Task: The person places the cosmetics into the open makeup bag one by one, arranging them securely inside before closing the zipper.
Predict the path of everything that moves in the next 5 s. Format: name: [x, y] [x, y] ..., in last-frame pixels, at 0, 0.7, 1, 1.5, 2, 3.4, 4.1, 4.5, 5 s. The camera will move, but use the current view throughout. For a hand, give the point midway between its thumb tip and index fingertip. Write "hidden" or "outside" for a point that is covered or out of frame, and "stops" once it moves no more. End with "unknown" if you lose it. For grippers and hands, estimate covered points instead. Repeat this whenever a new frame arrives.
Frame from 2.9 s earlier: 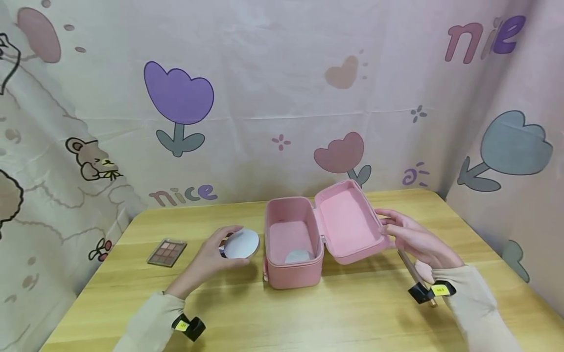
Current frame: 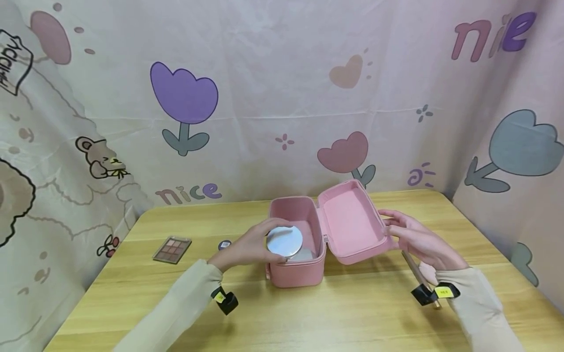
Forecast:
round silver compact: [285, 241] [289, 235] [292, 237] [298, 241] [303, 244] [302, 254] stops
left hand: [283, 245] [288, 236] [291, 239] [298, 245] [301, 246] [294, 240] [280, 237] [261, 236] [247, 236]

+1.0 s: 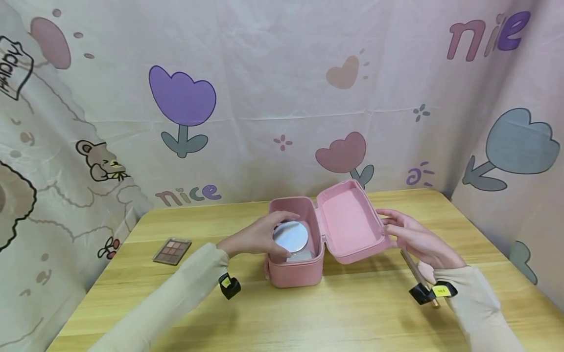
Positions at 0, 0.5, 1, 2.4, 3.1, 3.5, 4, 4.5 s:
round silver compact: [290, 237] [297, 241] [301, 243] [300, 254] stops
left hand: [289, 239] [296, 245] [299, 246] [292, 240] [278, 237] [260, 236] [246, 236] [236, 235]

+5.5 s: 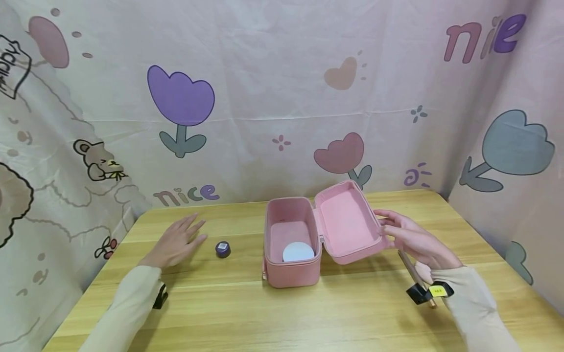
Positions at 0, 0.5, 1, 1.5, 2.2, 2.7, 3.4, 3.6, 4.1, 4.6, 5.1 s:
eyeshadow palette: [170, 251] [170, 251] [170, 251] [170, 251] [170, 251] [171, 250] [171, 250] [171, 250] [173, 246] [178, 244] [193, 234]
left hand: [196, 230] [176, 221] [146, 223] [137, 233] [147, 240] [161, 253] [162, 252] [162, 252] [165, 248] [171, 245] [185, 237]

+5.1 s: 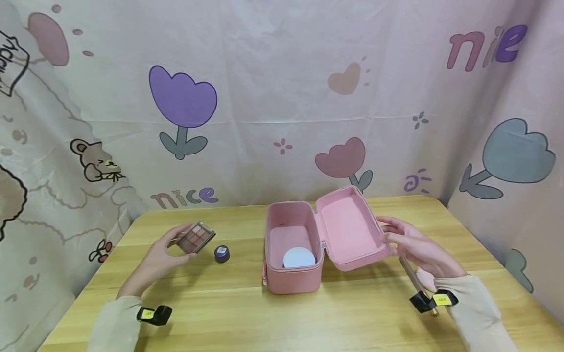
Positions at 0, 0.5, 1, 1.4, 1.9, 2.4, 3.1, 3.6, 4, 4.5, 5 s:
eyeshadow palette: [194, 238] [199, 234] [223, 244] [232, 247] [235, 246] [245, 243] [259, 243] [266, 242] [271, 242] [275, 242] [280, 242]
left hand: [183, 241] [188, 237] [212, 248] [222, 249] [225, 244] [234, 244] [248, 241] [255, 242] [259, 243] [265, 243] [273, 244]

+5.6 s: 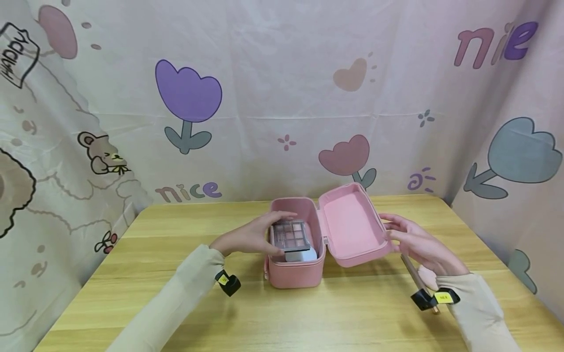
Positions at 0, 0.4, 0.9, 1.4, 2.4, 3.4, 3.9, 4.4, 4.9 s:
eyeshadow palette: [291, 236] [295, 237] [295, 238] [302, 243] [299, 250] stops
left hand: [284, 236] [288, 238] [288, 240] [295, 245] [298, 234] [298, 238] [288, 237] [269, 237] [249, 221]

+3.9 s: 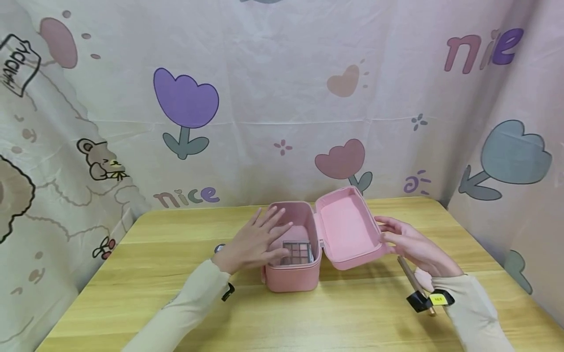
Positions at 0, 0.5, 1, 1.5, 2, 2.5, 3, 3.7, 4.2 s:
left hand: [285, 239] [265, 240] [245, 224] [207, 210] [183, 209] [172, 215] [186, 223] [197, 229] [216, 241]

